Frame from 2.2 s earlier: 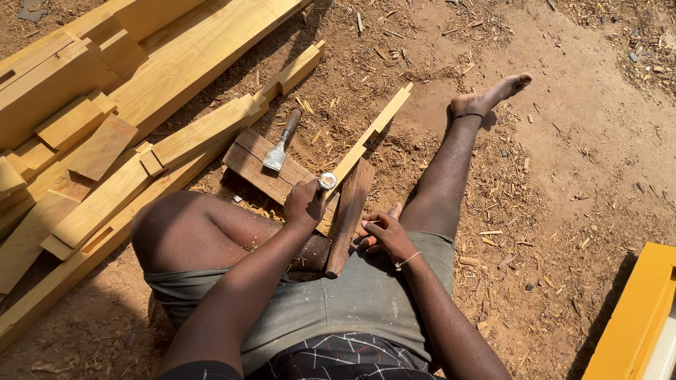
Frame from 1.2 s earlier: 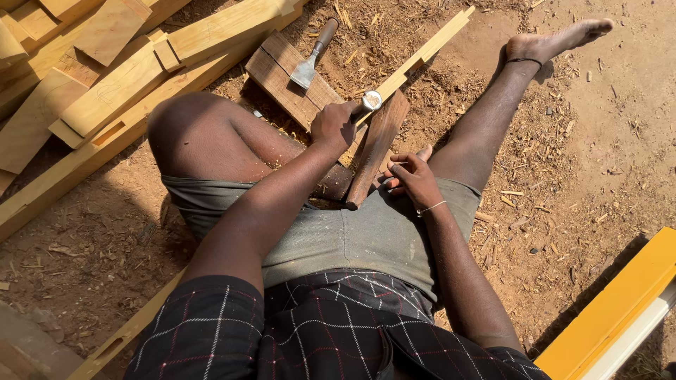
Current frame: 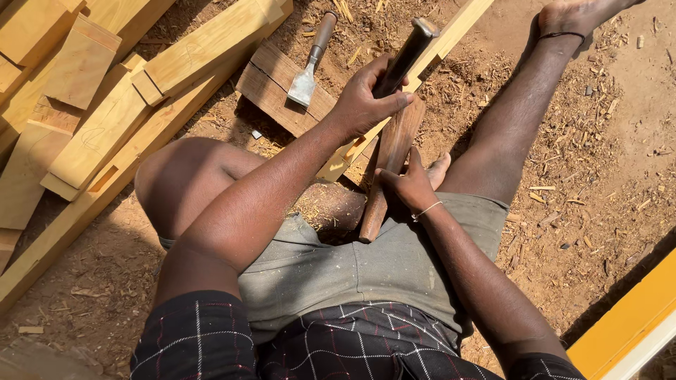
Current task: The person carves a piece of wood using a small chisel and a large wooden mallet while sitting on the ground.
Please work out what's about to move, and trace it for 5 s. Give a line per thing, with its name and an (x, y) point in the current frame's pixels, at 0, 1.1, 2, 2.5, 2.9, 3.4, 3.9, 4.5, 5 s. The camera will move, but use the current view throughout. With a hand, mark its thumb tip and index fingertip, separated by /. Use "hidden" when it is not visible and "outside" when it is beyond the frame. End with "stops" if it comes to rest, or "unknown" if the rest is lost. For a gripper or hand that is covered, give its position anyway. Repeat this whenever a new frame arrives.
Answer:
large wooden mallet: (393, 164) (573, 129) (438, 99) (431, 141) (440, 130) (532, 106) (656, 154) (437, 136) (434, 148)
small dark-handled chisel with metal cap: (396, 72) (392, 95) (386, 111) (377, 122) (396, 101) (335, 111) (370, 138) (383, 125) (351, 146)
left hand: (411, 94)/(403, 75) (410, 104)/(407, 101) (403, 120)/(395, 112) (394, 119)/(391, 110) (406, 109)/(402, 109) (362, 110)/(346, 114) (389, 146)/(377, 143) (403, 113)/(392, 129) (376, 143)/(357, 149)
right hand: (378, 171)/(398, 145) (599, 121)/(661, 108) (436, 158)/(458, 134) (418, 146)/(413, 151) (421, 146)/(418, 147) (452, 184)/(463, 159) (520, 142)/(544, 132) (422, 162)/(415, 167) (425, 156)/(416, 162)

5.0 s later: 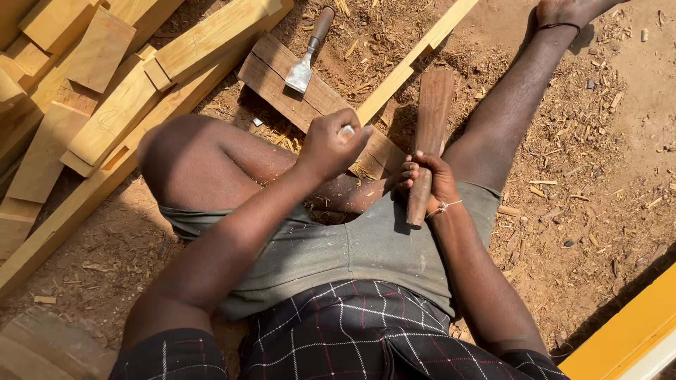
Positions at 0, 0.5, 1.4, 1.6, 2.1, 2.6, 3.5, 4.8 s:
large wooden mallet: (431, 140) (416, 145) (558, 188) (558, 160) (573, 128) (445, 125) (476, 102) (443, 113)
small dark-handled chisel with metal cap: (345, 134) (380, 100) (382, 100) (383, 96) (391, 91) (387, 87) (376, 103) (384, 91)
left hand: (370, 131)/(352, 138) (408, 116)/(393, 104) (406, 106)/(391, 104) (407, 103)/(387, 103) (408, 102)/(397, 101) (404, 91)/(392, 94) (396, 110)/(382, 109) (386, 105)/(380, 105)
right hand: (422, 148)/(413, 154) (409, 153)/(402, 159) (510, 165)/(557, 156) (549, 143)/(557, 133) (529, 112)/(536, 113) (422, 162)/(427, 163) (425, 164)/(435, 155) (417, 175)/(436, 158)

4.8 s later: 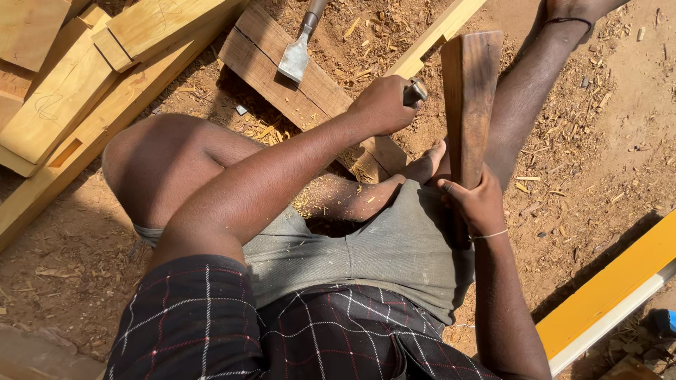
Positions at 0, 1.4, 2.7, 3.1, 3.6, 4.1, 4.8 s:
large wooden mallet: (469, 121) (600, 101) (450, 111) (600, 105) (420, 148) (496, 126) (528, 117)
small dark-handled chisel with metal cap: (410, 95) (405, 99) (406, 102) (406, 97) (411, 89) (405, 105) (404, 108)
left hand: (412, 110)/(403, 109) (420, 111)/(416, 93) (417, 115)/(414, 111) (415, 108)/(408, 106) (416, 94)/(418, 90) (425, 120)/(415, 105) (422, 115)/(417, 101)
right hand: (440, 183)/(457, 166) (501, 143)/(520, 148) (446, 191)/(471, 179) (516, 147)/(522, 149) (457, 182)/(484, 162) (447, 204)/(459, 194) (455, 189)/(465, 183)

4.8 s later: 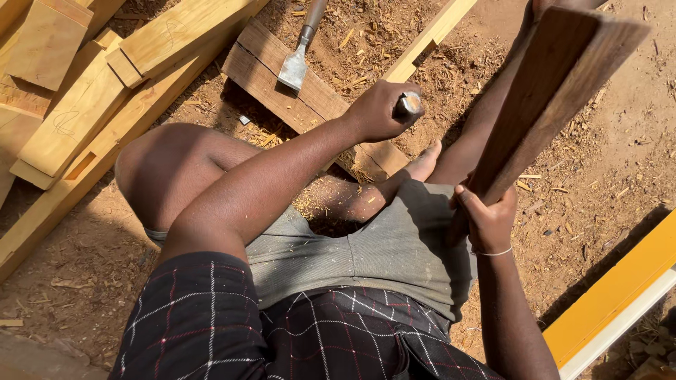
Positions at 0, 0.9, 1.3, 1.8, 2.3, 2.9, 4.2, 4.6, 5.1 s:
large wooden mallet: (528, 111) (477, 87) (477, 100) (450, 92) (452, 137) (463, 138) (628, 197) (403, 192) (340, 269)
small dark-handled chisel with metal cap: (404, 109) (405, 99) (406, 90) (401, 102) (399, 104) (392, 88) (383, 120) (381, 121) (381, 130)
left hand: (421, 115)/(416, 102) (413, 108)/(408, 103) (419, 98)/(409, 98) (408, 116)/(408, 100) (408, 114)/(398, 105) (402, 102)/(388, 104) (400, 129)/(401, 111) (395, 137)/(394, 127) (400, 136)/(391, 128)
right hand: (459, 186)/(469, 181) (482, 154)/(511, 137) (458, 177)/(475, 152) (470, 155)/(492, 133) (440, 196)/(448, 188) (454, 169)/(446, 173) (535, 169)/(567, 167) (438, 217)/(458, 200) (405, 227)/(411, 222)

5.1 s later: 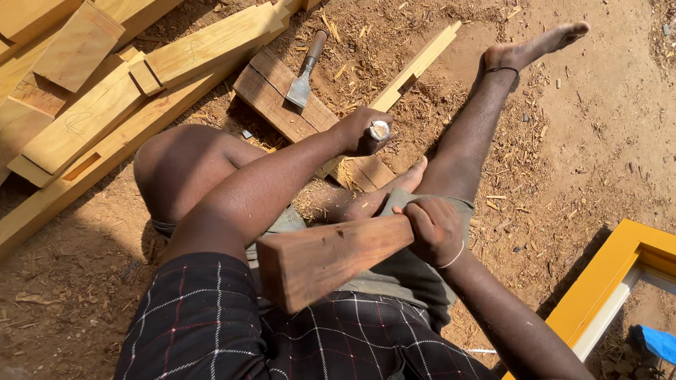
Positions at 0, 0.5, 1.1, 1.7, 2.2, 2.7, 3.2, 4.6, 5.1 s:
large wooden mallet: (338, 253) (381, 141) (348, 251) (362, 172) (385, 190) (486, 145) (483, 151) (596, 204) (367, 218)
small dark-handled chisel with metal cap: (373, 135) (387, 112) (382, 126) (381, 120) (389, 98) (391, 102) (391, 82) (388, 114) (386, 116)
left hand: (390, 141)/(381, 134) (392, 135)/(386, 128) (393, 130)/(388, 126) (392, 129)/(391, 122) (399, 109)/(391, 103) (405, 110)/(402, 103) (399, 96)/(389, 97) (394, 129)/(390, 118) (393, 124)/(395, 121)
right hand: (399, 213)/(407, 206) (424, 185)/(437, 178) (415, 211)/(433, 203) (425, 195)/(436, 184) (427, 209)/(438, 192) (450, 185)/(453, 190) (462, 175)/(457, 180) (556, 171)/(565, 174) (411, 226)/(427, 196)

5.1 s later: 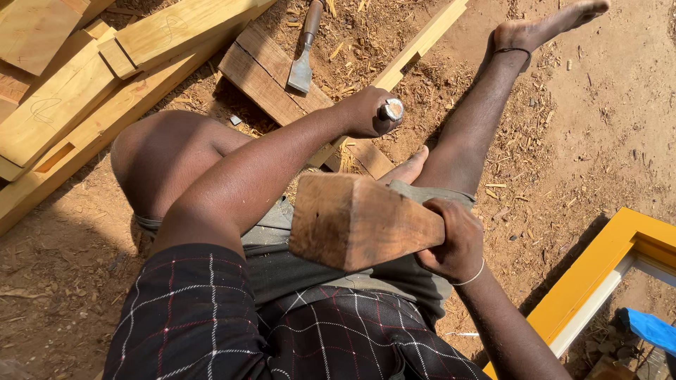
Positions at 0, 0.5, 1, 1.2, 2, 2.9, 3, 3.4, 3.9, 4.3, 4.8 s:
large wooden mallet: (370, 224) (333, 222) (382, 176) (465, 129) (473, 158) (463, 156) (464, 154) (480, 131) (506, 104) (459, 107) (446, 94)
small dark-handled chisel with metal cap: (388, 112) (385, 111) (396, 106) (390, 112) (379, 84) (392, 95) (391, 94) (392, 92) (386, 90) (396, 100) (392, 101)
left hand: (395, 120)/(398, 116) (396, 127)/(393, 117) (401, 121)/(397, 114) (398, 122)/(395, 113) (387, 101)/(377, 101) (409, 109)/(395, 102) (405, 102)/(393, 97) (398, 103)/(390, 104) (393, 109)/(381, 111) (405, 113)/(398, 112) (398, 115)/(390, 106)
right hand: (415, 231)/(433, 201) (408, 230)/(421, 206) (423, 228)/(442, 207) (434, 202)/(446, 197) (450, 189)/(442, 194) (447, 185)/(439, 191) (447, 185)/(440, 190) (432, 192)/(435, 195) (450, 179)/(466, 175) (431, 183)/(448, 170) (448, 166)/(469, 151)

